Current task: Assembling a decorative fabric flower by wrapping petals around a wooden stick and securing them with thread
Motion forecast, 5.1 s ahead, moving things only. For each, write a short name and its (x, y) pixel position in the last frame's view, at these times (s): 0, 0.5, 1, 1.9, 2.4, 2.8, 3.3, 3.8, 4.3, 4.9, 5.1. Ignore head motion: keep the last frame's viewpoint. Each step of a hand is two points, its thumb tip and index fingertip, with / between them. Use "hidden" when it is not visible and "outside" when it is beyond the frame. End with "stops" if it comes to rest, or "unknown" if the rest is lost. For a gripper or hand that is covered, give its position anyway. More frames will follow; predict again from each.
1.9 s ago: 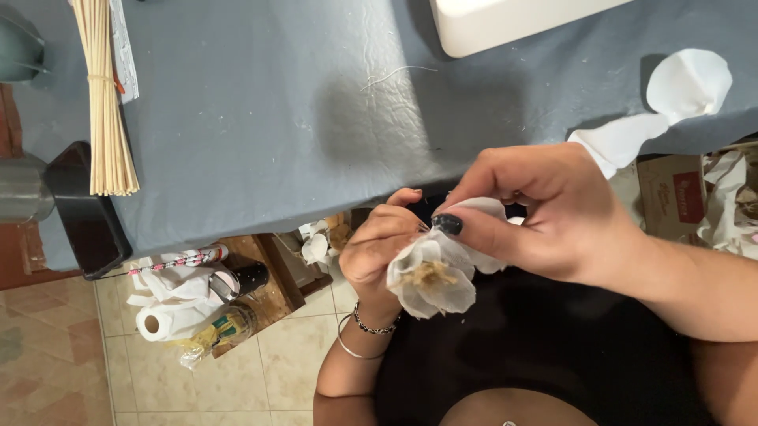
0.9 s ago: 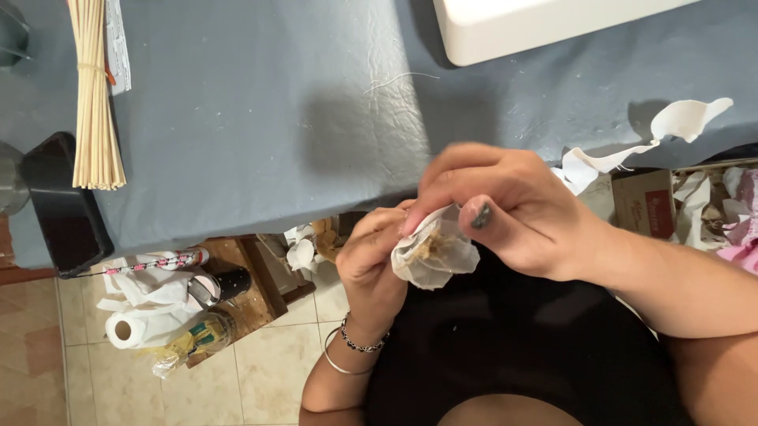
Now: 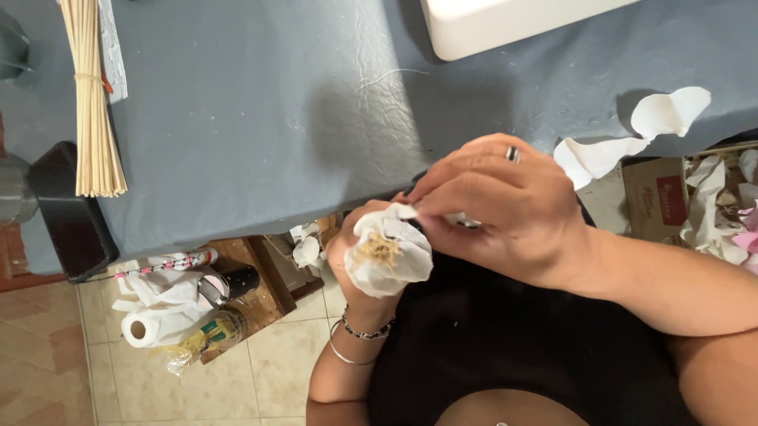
white fabric flower on a wooden stick: (386, 252) (392, 238) (388, 226) (380, 235) (344, 252) (405, 255) (403, 250) (401, 234) (404, 238) (368, 228) (363, 231)
strip of white fabric petals: (577, 163) (469, 258) (454, 222) (441, 232) (432, 246) (433, 201) (421, 211) (452, 231) (443, 242) (432, 256) (432, 253)
left hand: (361, 230)/(392, 223) (395, 225)/(397, 211) (398, 223)/(391, 233) (398, 242)/(387, 228) (386, 253)/(374, 239) (406, 253)/(396, 251) (404, 243)/(397, 239) (403, 231)/(394, 226) (405, 237)/(399, 236) (385, 235)/(379, 226) (385, 236)/(376, 223)
right hand: (412, 207)/(426, 212) (420, 216)/(411, 211) (410, 247)/(423, 188) (441, 285)/(425, 187) (427, 229)/(426, 216) (424, 201)/(429, 187) (435, 223)/(424, 206) (411, 254)/(413, 201) (414, 255)/(410, 211) (441, 219)/(387, 210) (438, 226)/(427, 220)

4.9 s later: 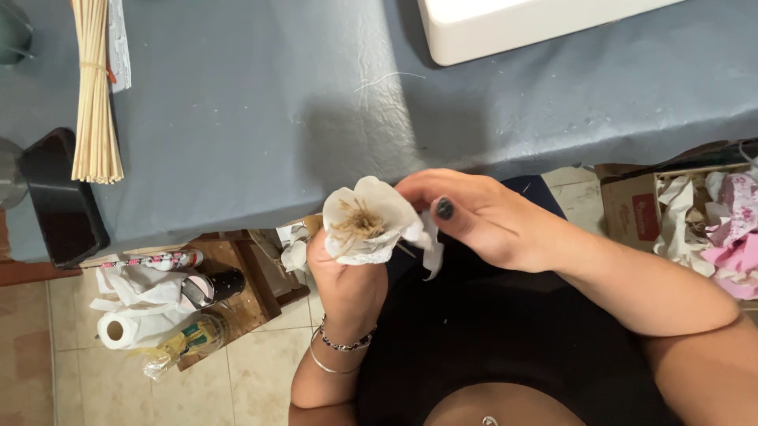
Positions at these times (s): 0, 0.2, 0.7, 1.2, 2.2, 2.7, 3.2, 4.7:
white fabric flower on a wooden stick: (366, 221) (361, 224) (363, 219) (365, 218) (389, 244) (395, 245) (417, 251) (387, 214)
strip of white fabric petals: (429, 245) (428, 244) (451, 197) (450, 211) (450, 220) (438, 231) (449, 220) hidden
left hand: (382, 228)/(376, 220) (382, 229)/(374, 217) (378, 219)/(372, 219) (384, 217)/(373, 208) (403, 233)/(385, 227) (401, 232)/(390, 235) (406, 228)/(405, 236) (401, 216)/(389, 227)
right hand: (441, 205)/(386, 202) (435, 217)/(424, 213) (416, 213)/(423, 196) (410, 218)/(413, 211) (422, 209)/(410, 199) (437, 220)/(398, 207) (439, 218)/(419, 211) (430, 217)/(435, 203)

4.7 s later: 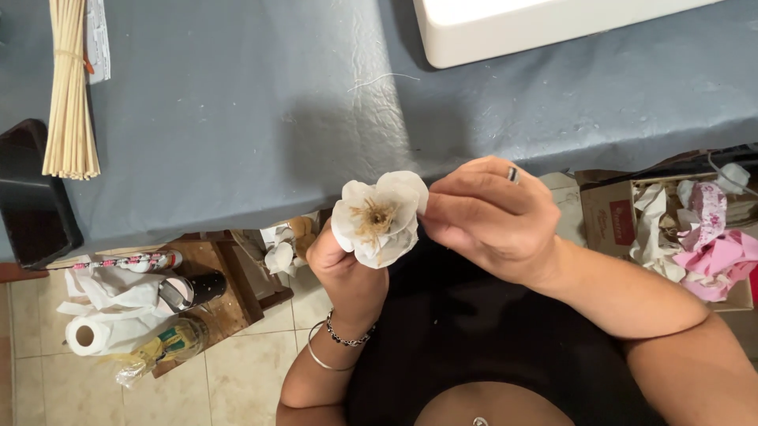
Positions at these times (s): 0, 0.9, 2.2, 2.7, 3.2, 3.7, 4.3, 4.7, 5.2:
white fabric flower on a wooden stick: (378, 218) (407, 223) (412, 199) (384, 205) (400, 213) (407, 223) (411, 233) (415, 228) (375, 210)
strip of white fabric petals: hidden hidden (421, 255) (455, 226) (469, 225) (471, 225) (433, 190) (464, 252) (456, 230)
left hand: (392, 220)/(380, 231) (398, 222)/(389, 229) (398, 216)/(388, 218) (392, 210)/(387, 227) (389, 224)/(385, 228) (402, 226)/(395, 228) (400, 225)/(392, 230) (396, 224)/(389, 230) (369, 216)/(357, 257)
right hand: (423, 221)/(427, 207) (398, 250)/(416, 196) (433, 251)/(422, 174) (429, 184)/(434, 187) (439, 175)/(422, 196) (460, 173)/(419, 200) (436, 193)/(445, 184) (440, 202)/(426, 184) (437, 216)/(431, 185)

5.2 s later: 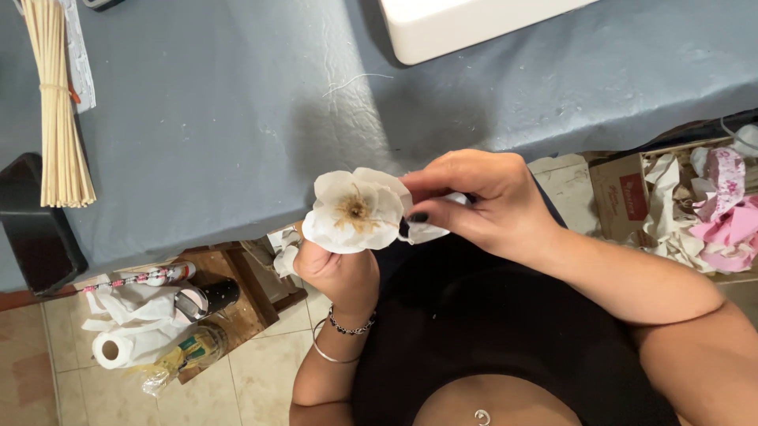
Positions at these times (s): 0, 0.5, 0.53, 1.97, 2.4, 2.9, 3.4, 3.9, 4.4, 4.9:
white fabric flower on a wooden stick: (355, 211) (378, 216) (375, 215) (396, 205) (399, 221) (404, 236) (381, 243) (387, 261) (386, 252) (392, 245)
strip of white fabric petals: (428, 227) (444, 210) (444, 211) (443, 211) (447, 213) (447, 220) (440, 217) (443, 255) (433, 234) (443, 244)
left hand: (350, 217)/(341, 259) (370, 218)/(365, 226) (367, 220)/(363, 227) (365, 226)/(374, 219) (381, 233)/(374, 219) (389, 243)/(389, 227) (385, 235)/(381, 226) (395, 242)/(380, 238) (395, 237)/(382, 237) (399, 237)/(388, 219)
right hand: (407, 215)/(399, 183) (400, 212)/(410, 204) (400, 211)/(409, 205) (406, 225)/(403, 179) (411, 237)/(400, 195) (409, 239)/(396, 210) (419, 248)/(401, 184) (412, 226)/(409, 215) (424, 211)/(396, 206) (420, 207)/(396, 212)

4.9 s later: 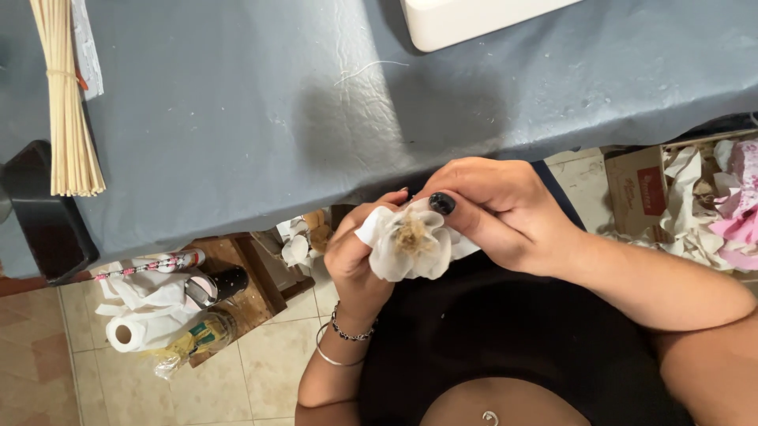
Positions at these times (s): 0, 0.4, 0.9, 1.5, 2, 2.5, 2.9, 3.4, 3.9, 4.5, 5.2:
white fabric flower on a wooden stick: (406, 241) (381, 211) (378, 197) (383, 200) (376, 208) (389, 206) (399, 232) (373, 233) (379, 237) (390, 255) (424, 263)
strip of white fabric petals: (461, 243) (468, 211) (460, 204) (451, 196) (438, 220) (447, 218) (462, 216) (452, 207) (437, 197) (440, 212) (454, 230)
left hand: (412, 232)/(401, 214) (376, 204)/(371, 207) (381, 204)/(373, 206) (385, 205)/(372, 202) (387, 218)/(369, 210) (393, 216)/(380, 209) (400, 232)/(398, 218) (387, 230)/(384, 236) (403, 220)/(388, 220) (369, 245)/(391, 214) (426, 239)/(413, 235)
right hand: (438, 204)/(411, 207) (434, 211)/(433, 202) (415, 208)/(411, 203) (402, 227)/(399, 156) (379, 249)/(389, 182) (396, 225)/(396, 188) (416, 237)/(410, 203) (442, 241)/(417, 165) (438, 196)/(422, 185) (460, 199)/(417, 196) (432, 228)/(432, 222)

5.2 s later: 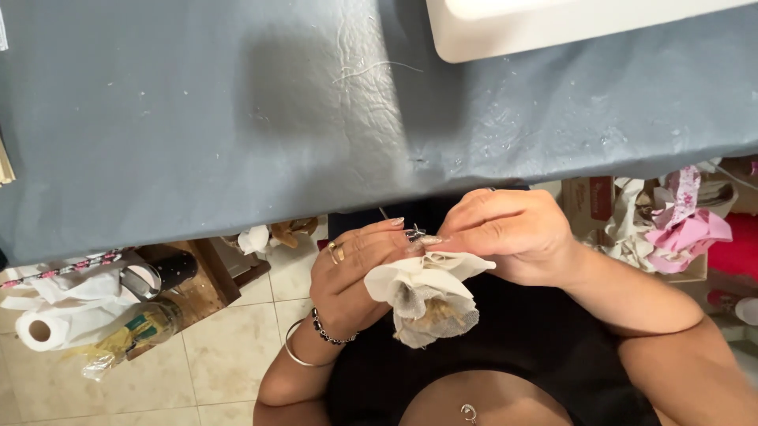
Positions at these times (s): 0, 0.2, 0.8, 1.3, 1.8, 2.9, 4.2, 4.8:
white fabric flower on a wooden stick: (426, 298) (421, 287) (447, 207) (459, 215) (457, 252) (432, 334) (462, 347) (469, 355)
strip of white fabric petals: (462, 264) (454, 256) (504, 199) (516, 222) (509, 260) (460, 309) (463, 327) (456, 332)
left hand: (429, 271)/(414, 264) (419, 263)/(409, 262) (437, 239)/(419, 251) (448, 247)/(449, 239) (424, 254)/(424, 252) (429, 280)/(417, 288) (445, 304)/(452, 305) (436, 304)/(445, 317)
right hand: (438, 259)/(438, 253) (436, 248)/(433, 247) (463, 227)/(475, 203) (482, 232)/(487, 226) (482, 265)/(486, 249) (475, 304)/(454, 294) (484, 314)/(483, 313) (493, 335)/(474, 331)

